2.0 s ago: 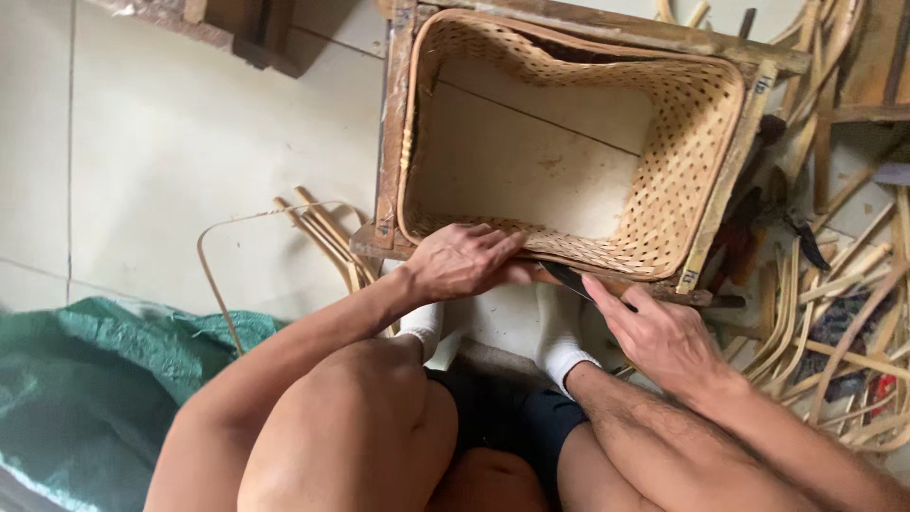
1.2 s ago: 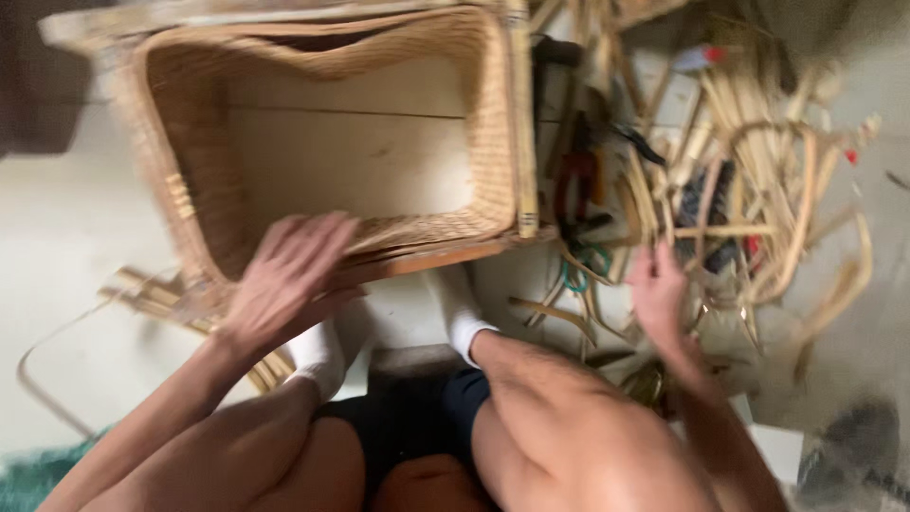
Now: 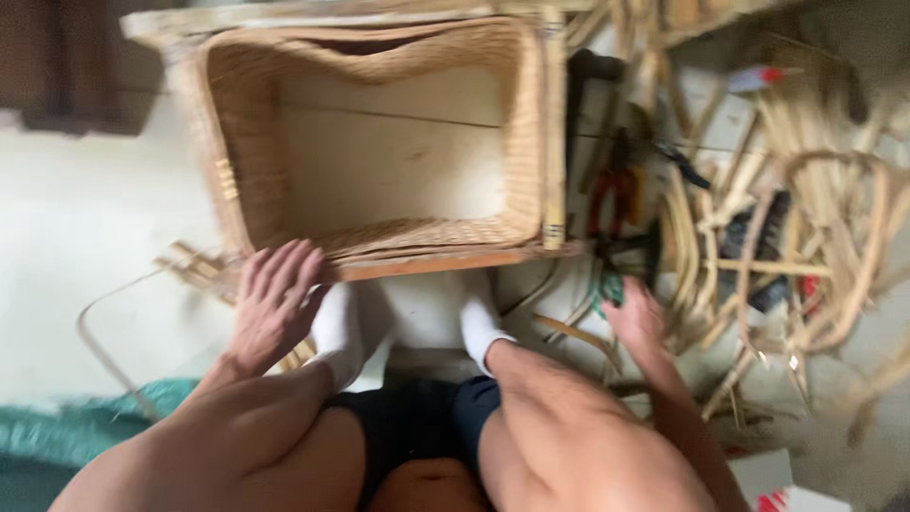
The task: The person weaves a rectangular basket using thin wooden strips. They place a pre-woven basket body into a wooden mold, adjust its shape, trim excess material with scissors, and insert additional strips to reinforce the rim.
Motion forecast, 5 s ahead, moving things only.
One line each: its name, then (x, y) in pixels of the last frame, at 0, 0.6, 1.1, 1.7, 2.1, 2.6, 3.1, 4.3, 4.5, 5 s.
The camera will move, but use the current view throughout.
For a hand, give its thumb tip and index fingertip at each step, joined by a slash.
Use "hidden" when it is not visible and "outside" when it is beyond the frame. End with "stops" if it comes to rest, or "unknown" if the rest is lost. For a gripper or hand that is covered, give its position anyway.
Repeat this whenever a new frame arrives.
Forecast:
green-handled scissors: (607, 280) (597, 280) (509, 249) (498, 246) (484, 244) (487, 249) (471, 244) (438, 249) (440, 251) (430, 250)
right hand: (607, 299)/(624, 279) (568, 300)/(601, 259) (492, 277)/(521, 238) (485, 277)/(515, 236) (471, 275)/(501, 236) (472, 276)/(515, 248) (456, 275)/(492, 239) (426, 280)/(456, 239) (424, 281)/(456, 241) (414, 280)/(449, 242)

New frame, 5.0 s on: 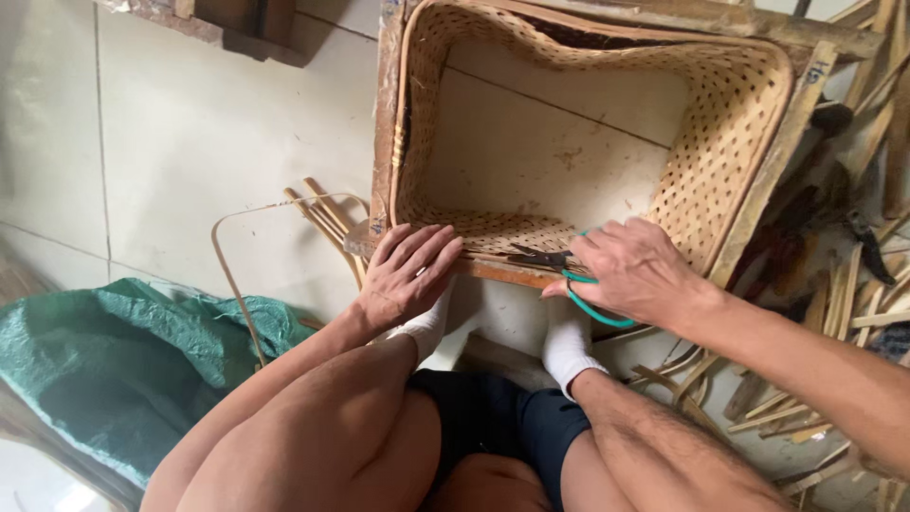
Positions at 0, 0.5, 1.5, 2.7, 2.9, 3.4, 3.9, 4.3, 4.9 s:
green-handled scissors: (566, 263) (559, 261) (541, 257) (506, 251) (506, 253) (502, 253) (496, 253) (595, 228) (778, 401)
left hand: (448, 262)/(457, 237) (445, 262)/(458, 236) (431, 269)/(434, 232) (422, 264)/(410, 232) (421, 262)/(410, 230) (428, 267)/(411, 229) (429, 267)/(400, 232) (438, 278)/(411, 229) (523, 287)/(539, 237)
right hand: (550, 293)/(598, 263) (540, 294)/(589, 264) (523, 288)/(569, 255) (489, 282)/(533, 247) (484, 280)/(529, 247) (483, 283)/(531, 250) (480, 290)/(530, 254) (566, 251)/(612, 240) (773, 379)/(758, 378)

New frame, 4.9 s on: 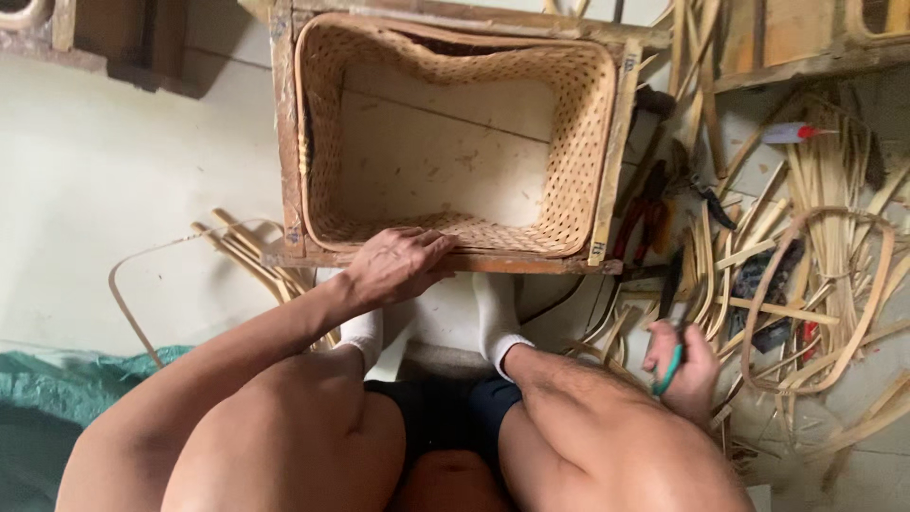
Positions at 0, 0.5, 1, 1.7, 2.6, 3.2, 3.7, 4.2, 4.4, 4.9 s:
green-handled scissors: (673, 346) (645, 339) (704, 275) (705, 296) (651, 317) stops
thin rectangular bamboo hoop: (117, 266) (117, 266) (117, 266) (117, 266) (117, 266) (201, 358) (73, 338) (239, 203) (541, 178) (504, 142)
left hand: (445, 277)/(453, 229) (466, 270)/(460, 246) (478, 99)/outside (486, 47)/outside (173, 288)/(154, 276) (168, 372)/(178, 367) outside outside outside (417, 219)/(418, 182)
right hand: (664, 326)/(655, 329) (625, 324)/(628, 327) (678, 261)/(687, 257) (685, 283)/(687, 287) (660, 303)/(672, 315) (637, 186)/(646, 177) (614, 196)/(624, 176) (550, 239)/(605, 38) (813, 51)/outside (654, 146)/(657, 123)

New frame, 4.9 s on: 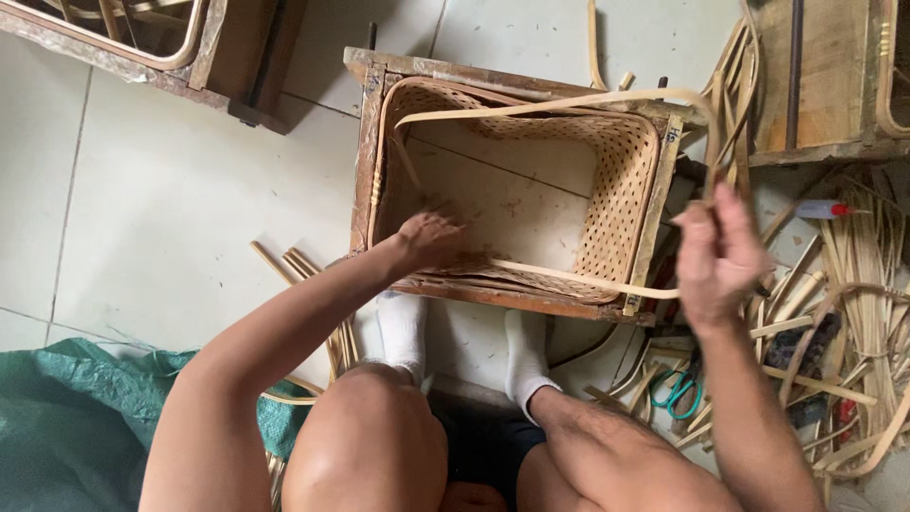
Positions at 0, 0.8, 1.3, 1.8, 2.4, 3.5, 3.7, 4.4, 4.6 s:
thin rectangular bamboo hoop: (552, 192) (522, 197) (523, 174) (522, 167) (515, 180) (509, 172) (505, 182) (506, 200) (518, 198)
left hand: (463, 255)/(466, 221) (463, 177)/(458, 174) (519, 107)/(525, 85) (517, 121)/(527, 110) (511, 161)/(518, 144) (486, 153)/(493, 124) (425, 227)/(424, 221) (399, 252)/(402, 238) (429, 233)/(434, 222)
right hand: (701, 209)/(705, 190) (658, 200)/(652, 186) (669, 181)/(662, 189) (653, 152)/(661, 159) (643, 135)/(700, 61) (630, 122)/(698, 35) (531, 222)/(530, 217) (469, 255)/(492, 263) (469, 249)/(507, 255)

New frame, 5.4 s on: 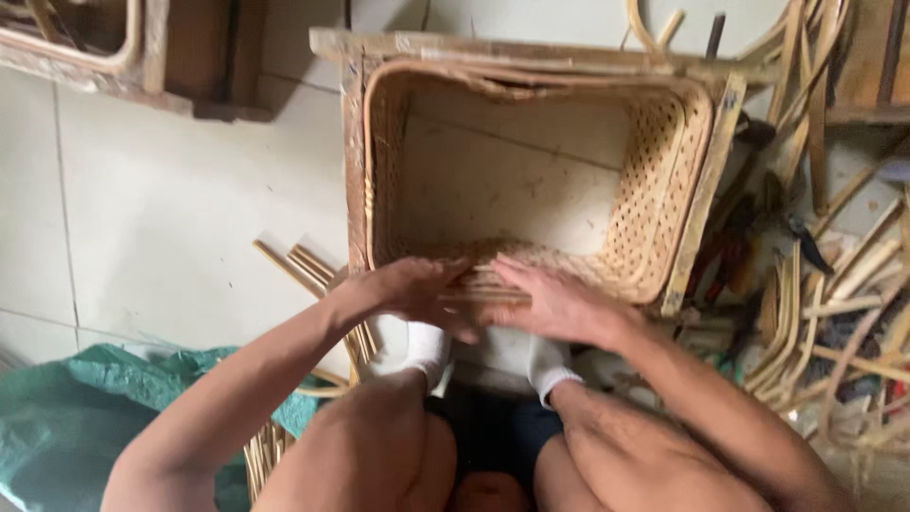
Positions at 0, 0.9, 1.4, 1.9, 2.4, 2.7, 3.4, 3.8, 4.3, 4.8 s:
dark-bladed knife: hidden hidden hidden hidden hidden hidden hidden (726, 354) (703, 329) (706, 338)
thin rectangular bamboo hoop: (526, 185) (526, 181) (521, 166) (509, 169) (515, 186) (519, 195) stops
left hand: (462, 328)/(465, 255) (475, 45)/(484, 57) (467, 35)/(477, 63) (497, 15)/(520, 46) (540, 230)/(534, 169) (455, 309)/(481, 272) (463, 290)/(480, 258) (500, 321)/(521, 285) (502, 325)/(511, 271) (525, 299)/(522, 276)
right hand: (487, 316)/(492, 255) (562, 98)/(547, 102) (563, 97)/(553, 95) (549, 83)/(553, 30) (524, 134)/(559, 63) (522, 323)/(516, 272) (522, 289)/(512, 257) (754, 279)/(770, 263) (687, 346)/(704, 340) (685, 362)/(693, 355)

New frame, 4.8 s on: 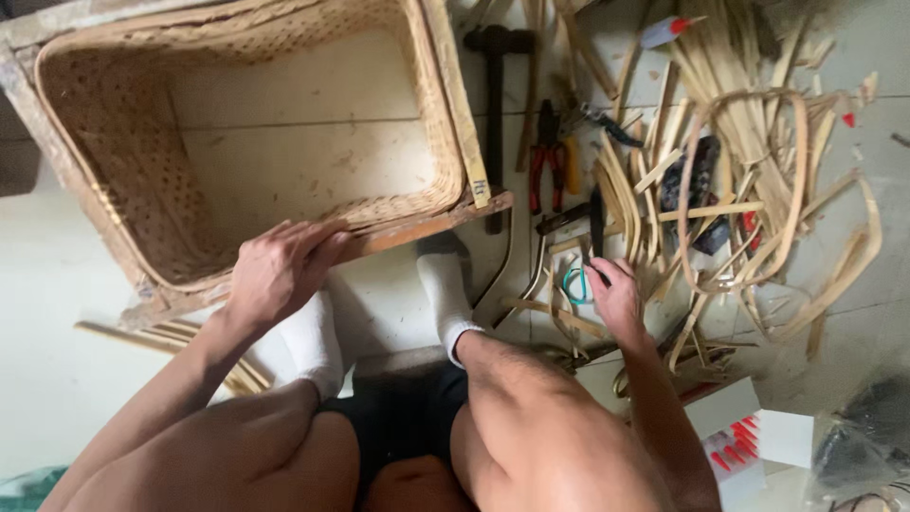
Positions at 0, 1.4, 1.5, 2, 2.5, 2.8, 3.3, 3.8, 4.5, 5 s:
dark-bladed knife: (597, 239) (412, 248) (400, 243) (408, 241) (580, 204) (556, 211) (355, 270) (212, 298) (214, 291) (255, 270)
left hand: (342, 245)/(341, 225) (333, 250)/(331, 235) (334, 249)/(329, 235) (342, 263)/(329, 217) (309, 255)/(290, 207) (323, 261)/(311, 228) (242, 296)/(220, 244) (240, 297)/(236, 234) (231, 287)/(232, 245) (218, 299)/(199, 237)
right hand: (588, 270)/(594, 260) (448, 270)/(425, 238) (435, 259)/(418, 233) (439, 270)/(414, 233) (592, 244)/(588, 197) (575, 255)/(577, 219) (401, 310)/(369, 260) (230, 327)/(223, 285) (240, 316)/(247, 281) (297, 301)/(279, 262)

